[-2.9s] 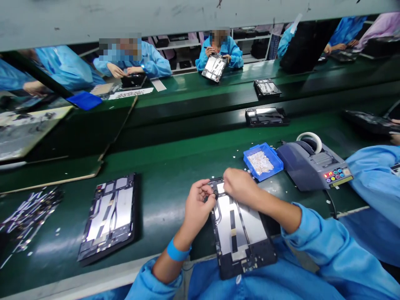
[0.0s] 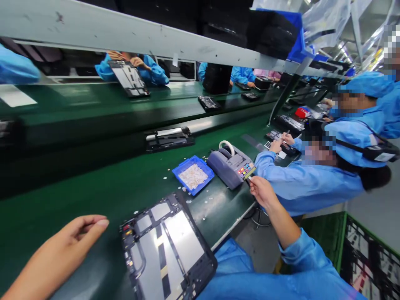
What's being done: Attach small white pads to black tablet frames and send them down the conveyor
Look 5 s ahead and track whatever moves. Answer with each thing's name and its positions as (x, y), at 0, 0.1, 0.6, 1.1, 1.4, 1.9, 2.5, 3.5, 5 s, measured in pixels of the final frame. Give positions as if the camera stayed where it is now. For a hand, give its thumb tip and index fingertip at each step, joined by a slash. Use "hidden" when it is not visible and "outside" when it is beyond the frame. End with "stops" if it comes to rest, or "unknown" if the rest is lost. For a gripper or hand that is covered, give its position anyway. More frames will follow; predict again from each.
black tablet frame with silver panel: (166, 254) (166, 254) (166, 254) (169, 266) (172, 264) (174, 263) (172, 264) (174, 264) (170, 265)
small piece of white tape: (248, 179) (242, 184) (127, 243) hidden hidden hidden hidden hidden hidden
left hand: (107, 220)/(104, 221) (107, 225)/(105, 225) (126, 237)/(127, 244) (104, 249)/(105, 243) (114, 250)/(119, 254) (120, 252)/(127, 252) (127, 228)/(127, 235) (130, 229)/(133, 234) (118, 261)/(112, 244)
right hand: (248, 177)/(252, 183) (240, 184)/(242, 190) (124, 243)/(131, 248) (145, 223)/(137, 226) (145, 225)/(137, 225) (147, 225)/(140, 225) (150, 220)/(141, 223) (149, 221)/(142, 223) (180, 215)/(174, 209)

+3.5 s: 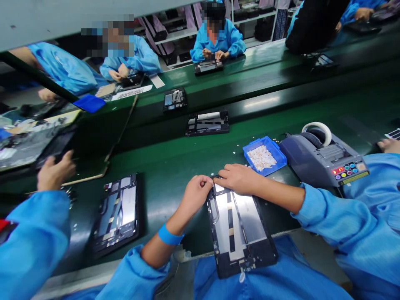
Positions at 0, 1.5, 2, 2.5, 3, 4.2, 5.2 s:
black tablet frame with silver panel: (239, 225) (237, 225) (134, 207) (106, 214) stops
black tablet frame with silver panel: (208, 124) (208, 124) (208, 124) (158, 132) hidden (234, 255) (221, 255)
left hand: (211, 182)/(212, 187) (204, 201)/(201, 187) (119, 207)/(117, 196) (102, 204)/(98, 196) (186, 185)/(189, 178) (204, 192)/(210, 193) (209, 201)/(213, 203)
right hand: (223, 182)/(218, 181) (249, 189)/(243, 181) (205, 150)/(205, 149) (183, 127)/(186, 130) (212, 214)/(215, 203) (231, 192)/(223, 189) (216, 193)/(215, 195)

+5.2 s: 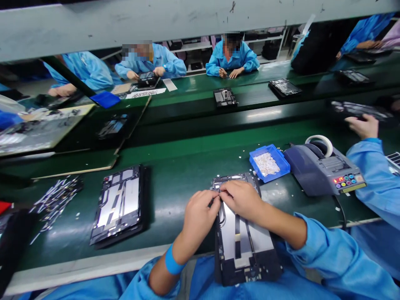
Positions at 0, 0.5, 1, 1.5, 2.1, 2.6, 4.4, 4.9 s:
black tablet frame with silver panel: (245, 229) (246, 227) (246, 229) (245, 229) (244, 230) (245, 229) (236, 214) (242, 226)
small piece of white tape: hidden hidden hidden hidden hidden hidden (348, 191) (317, 193)
left hand: (217, 198)/(220, 201) (217, 194)/(213, 195) (217, 197)/(214, 198) (218, 194)/(214, 197) (218, 196)/(216, 198) (206, 195)/(212, 191) (222, 173)/(215, 182) (238, 193)/(233, 190)
right hand: (223, 192)/(222, 194) (272, 164)/(272, 167) (221, 193)/(221, 196) (229, 189)/(227, 192) (245, 177)/(243, 180) (223, 179)/(227, 188) (355, 190)/(353, 194) (321, 193)/(320, 200)

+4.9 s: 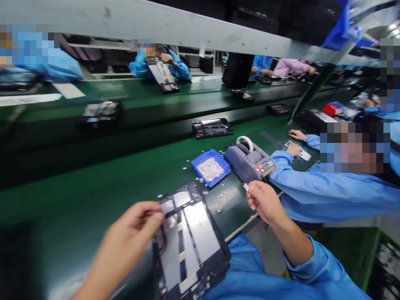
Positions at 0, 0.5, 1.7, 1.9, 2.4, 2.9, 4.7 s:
black tablet frame with silver panel: (188, 246) (188, 246) (193, 251) (194, 249) (193, 251) (193, 252) outside
black tablet frame with silver panel: (212, 127) (212, 127) (212, 127) (212, 127) (212, 127) (212, 127) (151, 139)
small piece of white tape: (246, 187) (163, 216) hidden hidden hidden hidden hidden
left hand: (172, 215)/(169, 213) (151, 217)/(151, 223) (150, 217)/(151, 223) (156, 210)/(155, 215) (157, 207)/(157, 213) (155, 209)/(152, 210) outside
right hand: (247, 187)/(250, 192) (173, 208)/(173, 215) (172, 206)/(164, 207) (173, 205)/(165, 206) (173, 204)/(166, 206) (173, 205)/(165, 206) (174, 141)/(178, 141)

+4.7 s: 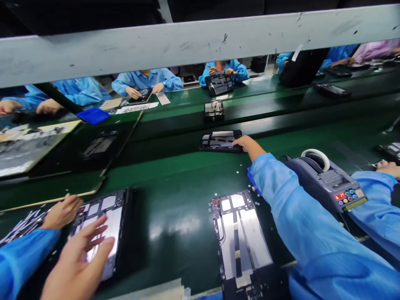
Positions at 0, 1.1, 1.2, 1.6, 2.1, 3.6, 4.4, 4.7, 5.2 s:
black tablet frame with silver panel: (221, 141) (253, 268) (254, 267) (255, 266) (256, 268) (252, 263) (249, 262) stops
left hand: (113, 233)/(108, 215) (227, 257)/(228, 224) (215, 239)/(214, 213) (211, 213)/(222, 211) (215, 220)/(218, 213) (218, 220)/(214, 222) stops
right hand: (231, 142)/(235, 143) (280, 278)/(265, 251) (282, 262)/(271, 240) (258, 240)/(248, 231) (221, 212)/(220, 214) (223, 216)/(222, 220) (240, 209)/(237, 211) (227, 215)/(226, 219) (271, 180)/(271, 185)

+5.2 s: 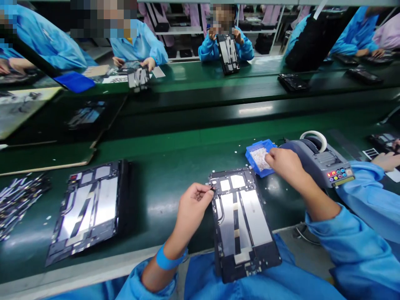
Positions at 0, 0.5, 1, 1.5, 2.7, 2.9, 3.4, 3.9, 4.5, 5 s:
small piece of white tape: hidden hidden hidden hidden (316, 187) (253, 190) hidden hidden hidden hidden
left hand: (212, 192)/(209, 192) (203, 192)/(209, 186) (205, 193)/(214, 185) (200, 189)/(213, 182) unknown
right hand: (268, 158)/(267, 164) (219, 177)/(222, 183) (219, 177)/(221, 183) (225, 190)/(215, 188) (319, 189)/(315, 194) (258, 188)/(257, 194) (231, 179)/(224, 178) stops

